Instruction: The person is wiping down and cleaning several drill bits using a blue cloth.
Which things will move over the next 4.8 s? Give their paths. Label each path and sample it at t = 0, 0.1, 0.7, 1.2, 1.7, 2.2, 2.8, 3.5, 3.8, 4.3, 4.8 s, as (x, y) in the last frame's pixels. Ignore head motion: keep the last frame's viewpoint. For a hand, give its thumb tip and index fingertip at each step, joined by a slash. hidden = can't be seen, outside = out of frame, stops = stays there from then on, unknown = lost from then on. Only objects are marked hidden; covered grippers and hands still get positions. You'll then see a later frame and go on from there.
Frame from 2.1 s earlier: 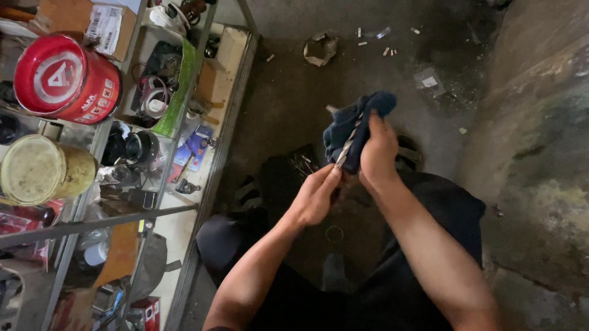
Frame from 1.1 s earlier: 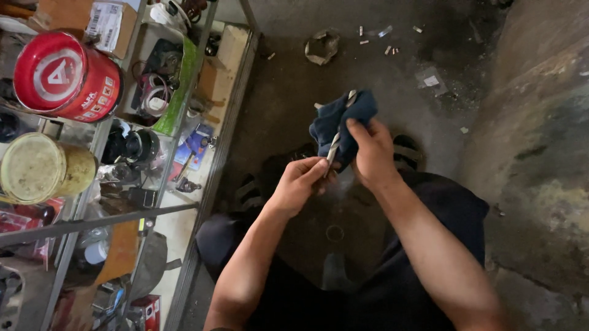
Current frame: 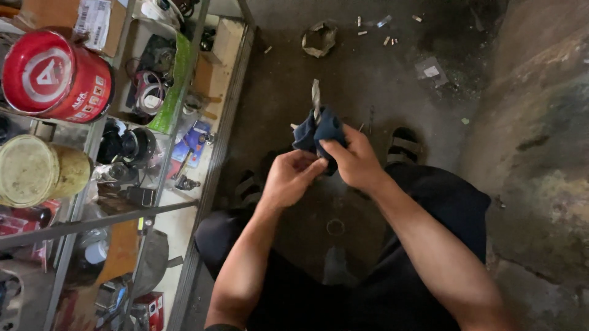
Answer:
large silver twist drill bit: (317, 115) (318, 123) (283, 144) (283, 129) (248, 124) (270, 130) (267, 122) (295, 128) (327, 124) (343, 119) (326, 103)
blue cloth: (318, 136) (322, 145) (308, 166) (312, 160) (340, 130) (313, 149) (323, 141) (329, 141) (336, 136) (352, 127) (339, 138)
left hand: (322, 161)/(319, 164) (308, 155)/(303, 157) (269, 127)/(272, 121) (290, 139)/(290, 122) (245, 125)/(243, 115) (292, 139)/(282, 122) (271, 126)/(271, 112) (304, 145)/(297, 128) (321, 155)/(319, 133) (318, 151)/(321, 168) (313, 145)/(315, 150)
right hand: (327, 142)/(321, 141) (329, 141)/(324, 142) (305, 163)/(299, 165) (309, 158)/(305, 155) (342, 131)/(344, 134) (314, 148)/(311, 129) (322, 142)/(321, 136) (326, 132)/(325, 132) (325, 128)/(326, 129) (353, 106)/(344, 107) (358, 112)/(329, 116)

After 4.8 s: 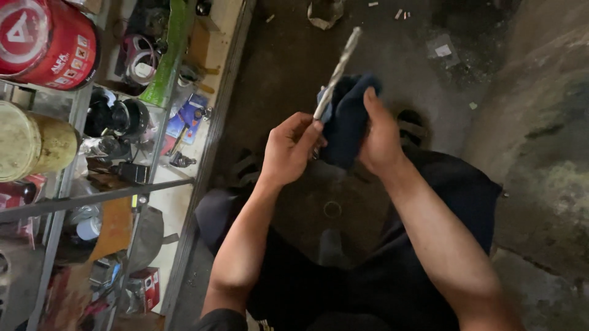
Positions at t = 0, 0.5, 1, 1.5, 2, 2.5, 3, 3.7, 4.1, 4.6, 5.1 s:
large silver twist drill bit: (335, 78) (347, 89) (347, 86) (337, 89) (346, 102) (344, 98) (340, 89) (353, 94) (357, 99) (343, 102) (350, 104)
blue cloth: (348, 118) (334, 121) (336, 121) (336, 119) (345, 146) (337, 125) (345, 126) (354, 119) (354, 120) (351, 118) (357, 117)
left hand: (319, 124)/(321, 130) (321, 126)/(318, 129) (321, 124)/(320, 130) (325, 131)/(316, 133) (323, 146)/(326, 167) (318, 129)/(317, 121) (326, 128)/(328, 142) (341, 133)/(338, 135) (339, 133)/(339, 155) (340, 139)/(331, 131) (338, 142)/(337, 143)
right hand: (370, 89)/(338, 93) (346, 121)/(326, 110) (341, 122)/(327, 116) (331, 123)/(325, 123) (344, 138)/(327, 133) (326, 124)/(327, 105) (344, 110)/(333, 98) (359, 107)/(338, 104) (371, 100)/(349, 93) (354, 104)/(342, 97) (364, 98)/(351, 90)

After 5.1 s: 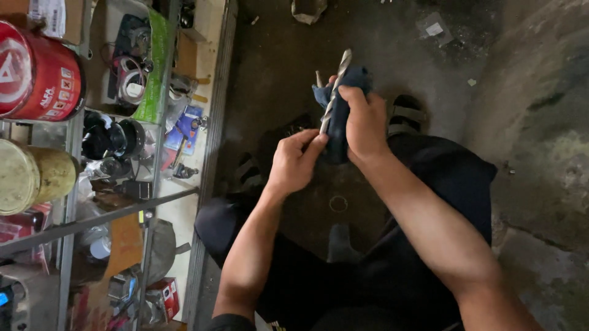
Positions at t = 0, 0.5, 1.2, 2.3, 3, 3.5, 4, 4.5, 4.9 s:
large silver twist drill bit: (333, 97) (335, 103) (327, 111) (319, 113) (313, 113) (333, 125) (320, 106) (307, 129) (298, 150)
blue cloth: (341, 109) (344, 105) (338, 107) (337, 99) (382, 67) (345, 94) (326, 105) (309, 127) (305, 138)
left hand: (325, 136)/(325, 136) (315, 136)/(321, 155) (318, 133)/(325, 149) (308, 124)/(317, 143) (303, 120)/(315, 146) (328, 140)/(330, 153) (300, 137)/(295, 115) (270, 115)/(273, 102) (280, 108)/(300, 102)
right hand: (346, 88)/(333, 82) (354, 81)/(343, 73) (345, 90)/(330, 85) (338, 92)/(338, 89) (387, 62)/(390, 65) (348, 77)/(341, 60) (346, 90)/(321, 87) (308, 122)/(303, 103) (324, 104)/(296, 105)

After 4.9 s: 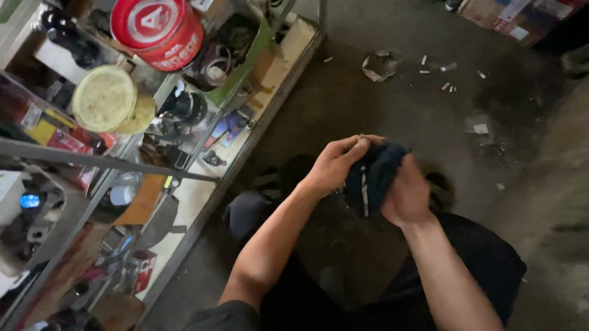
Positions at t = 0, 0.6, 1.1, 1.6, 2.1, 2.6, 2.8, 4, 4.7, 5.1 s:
large silver twist drill bit: (364, 182) (357, 177) (333, 145) (342, 150) (354, 143) (352, 140) (354, 141) (356, 142) (359, 149) (346, 134)
blue cloth: (373, 175) (355, 181) (356, 174) (352, 181) (362, 174) (363, 159) (364, 169) (369, 162) (367, 184) (357, 163)
left hand: (367, 142)/(384, 144) (356, 137)/(365, 145) (313, 111)/(324, 111) (335, 121)/(346, 122) (349, 136)/(357, 120) (347, 131)/(342, 121) (359, 148)/(367, 135) (365, 145)/(360, 143) (360, 150)/(369, 137) (342, 129)/(343, 117)
right hand: (405, 154)/(376, 145) (362, 162)/(346, 165) (351, 173)/(353, 170) (366, 155)/(348, 160) (372, 155)/(356, 162) (360, 160)/(364, 152) (370, 162)/(364, 162) (361, 160)/(366, 147) (388, 155)/(366, 164) (359, 159)/(363, 158)

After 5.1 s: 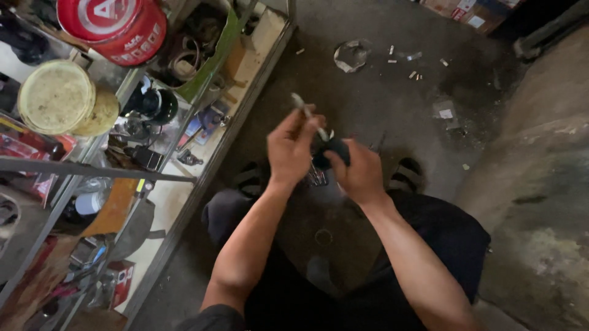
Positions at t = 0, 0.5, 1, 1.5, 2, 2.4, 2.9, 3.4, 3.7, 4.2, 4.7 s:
large silver twist drill bit: (318, 126) (294, 110) (322, 127) (317, 130) (333, 143) (360, 142) (377, 121) (389, 128) (375, 117) (378, 125) (376, 120)
blue cloth: (331, 154) (361, 144) (343, 156) (334, 178) (365, 146) (370, 164) (389, 145) (404, 134) (387, 126) (365, 135) (371, 133)
left hand: (313, 121)/(313, 109) (284, 105)/(286, 96) (318, 119)/(320, 107) (310, 124)/(320, 110) (335, 136)/(334, 118) (352, 149)/(352, 146) (346, 144)/(352, 146) (363, 153)/(366, 153) (356, 146)/(356, 145) (357, 156)/(357, 139) (358, 146)/(361, 160)
right hand: (332, 150)/(337, 149) (351, 143)/(364, 141) (345, 146)/(341, 152) (345, 143)/(328, 149) (359, 135)/(363, 122) (363, 139)/(358, 138) (434, 117)/(399, 108) (427, 130)/(412, 110) (403, 135)/(386, 116) (387, 130)/(355, 125) (388, 138)/(359, 133)

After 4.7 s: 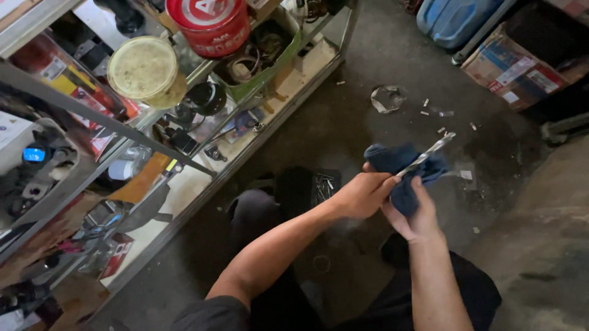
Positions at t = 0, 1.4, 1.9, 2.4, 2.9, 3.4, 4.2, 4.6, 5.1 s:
large silver twist drill bit: (419, 161) (430, 185) (413, 161) (421, 169) (417, 181) (427, 183) (423, 184) (412, 183) (412, 191)
blue cloth: (407, 172) (480, 167) (397, 166) (416, 169) (438, 167) (431, 172) (448, 173) (477, 174) (509, 181)
left hand: (396, 179)/(393, 193) (406, 187)/(394, 206) (388, 184)/(383, 185) (395, 192)/(384, 187) (391, 180)/(394, 206) (401, 200)/(383, 197) (401, 197)/(385, 200) (393, 196)/(378, 199) (390, 204)/(377, 221)
right hand: (423, 180)/(394, 169) (524, 164)/(490, 153) (431, 157)/(390, 154) (410, 167)/(411, 153) (456, 161)/(430, 154) (444, 162)/(429, 164) (480, 175)/(459, 169) (461, 167)/(475, 156) (514, 171)/(515, 171)

